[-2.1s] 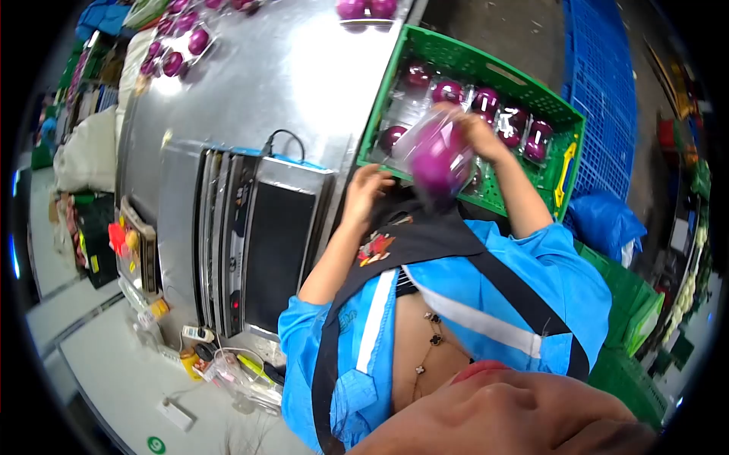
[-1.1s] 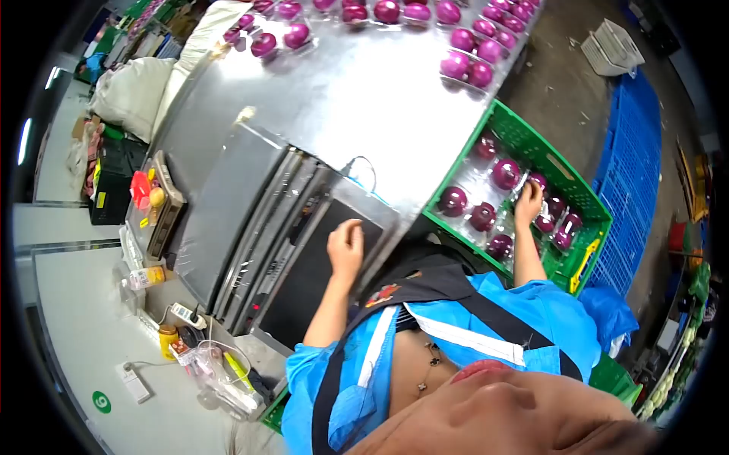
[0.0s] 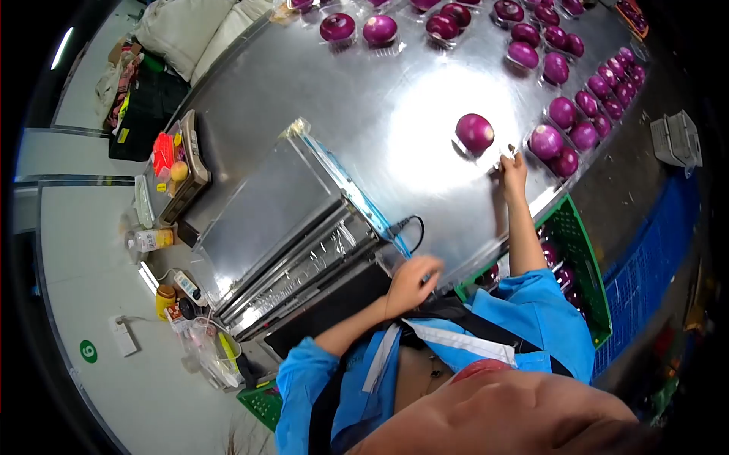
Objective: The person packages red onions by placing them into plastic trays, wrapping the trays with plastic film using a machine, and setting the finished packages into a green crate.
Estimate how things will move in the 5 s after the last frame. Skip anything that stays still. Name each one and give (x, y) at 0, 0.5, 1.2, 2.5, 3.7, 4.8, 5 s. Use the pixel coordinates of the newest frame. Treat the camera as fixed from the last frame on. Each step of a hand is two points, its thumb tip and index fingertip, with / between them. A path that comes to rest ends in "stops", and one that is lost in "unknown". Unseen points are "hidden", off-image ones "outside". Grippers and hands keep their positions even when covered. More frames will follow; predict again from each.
clear tray with one red onion: (475, 135) (480, 228) (268, 222) (249, 232) (372, 339) (529, 362) (548, 355)
clear plastic wrapping film: hidden hidden hidden (236, 212) (355, 353) hidden hidden
left hand: (435, 276)/(436, 262) (448, 224)/(441, 194) (237, 229)/(218, 216) (202, 227)/(206, 219) (304, 365)/(315, 377) (495, 365)/(497, 356) (492, 347)/(493, 342)
right hand: (502, 156)/(506, 147) (504, 196)/(507, 199) (291, 166)/(302, 156) (228, 189)/(236, 187) (412, 306)/(420, 321) (552, 360)/(548, 348) (573, 352)/(568, 349)

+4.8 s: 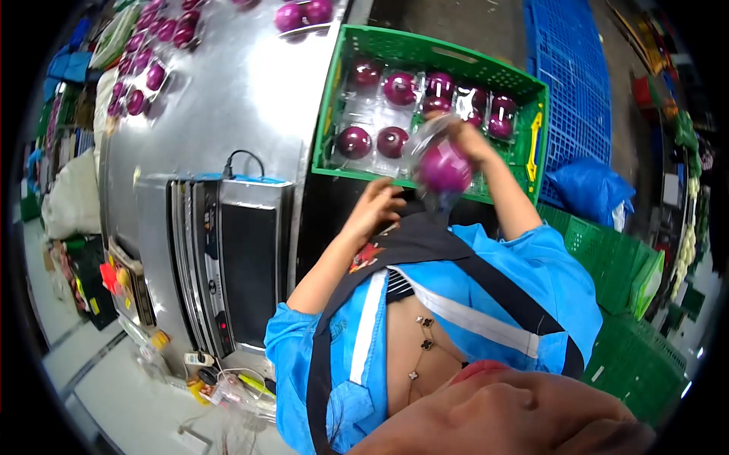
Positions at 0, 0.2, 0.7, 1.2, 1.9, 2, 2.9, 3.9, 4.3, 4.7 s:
clear tray with one red onion: (444, 165) (504, 159) (498, 171) (496, 173) (492, 173) hidden hidden hidden hidden hidden
clear tray with two red onions: hidden hidden hidden hidden hidden hidden outside (235, 90) (137, 211) (152, 269)
left hand: (386, 192)/(390, 185) (374, 181)/(379, 178) (369, 187)/(372, 184) unknown
right hand: (450, 135)/(431, 128) (519, 130)/(515, 135) (506, 148)/(522, 150) (491, 163)/(516, 167) (483, 149)/(498, 149) (462, 127)/(472, 122) (232, 6)/(237, 7) (268, 73)/(256, 59) (141, 180)/(129, 173) (162, 228)/(155, 228)

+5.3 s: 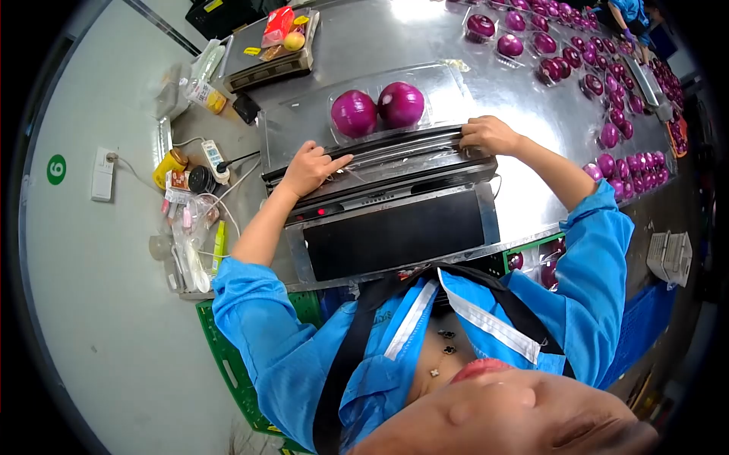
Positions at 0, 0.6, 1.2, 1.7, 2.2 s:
clear tray with two red onions: (378, 110) (378, 110) (397, 153) (409, 234) (421, 277)
clear plastic wrapping film: (399, 156) (361, 67) (395, 144) (409, 229) hidden
left hand: (330, 167)/(348, 156) (312, 69)/(316, 73) (332, 139)/(352, 149) (345, 242)/(353, 250) (408, 278)/(413, 275)
right hand: (473, 148)/(464, 146) (401, 50)/(399, 54) (435, 110)/(430, 130) (468, 219)/(466, 230) (427, 277)/(419, 273)

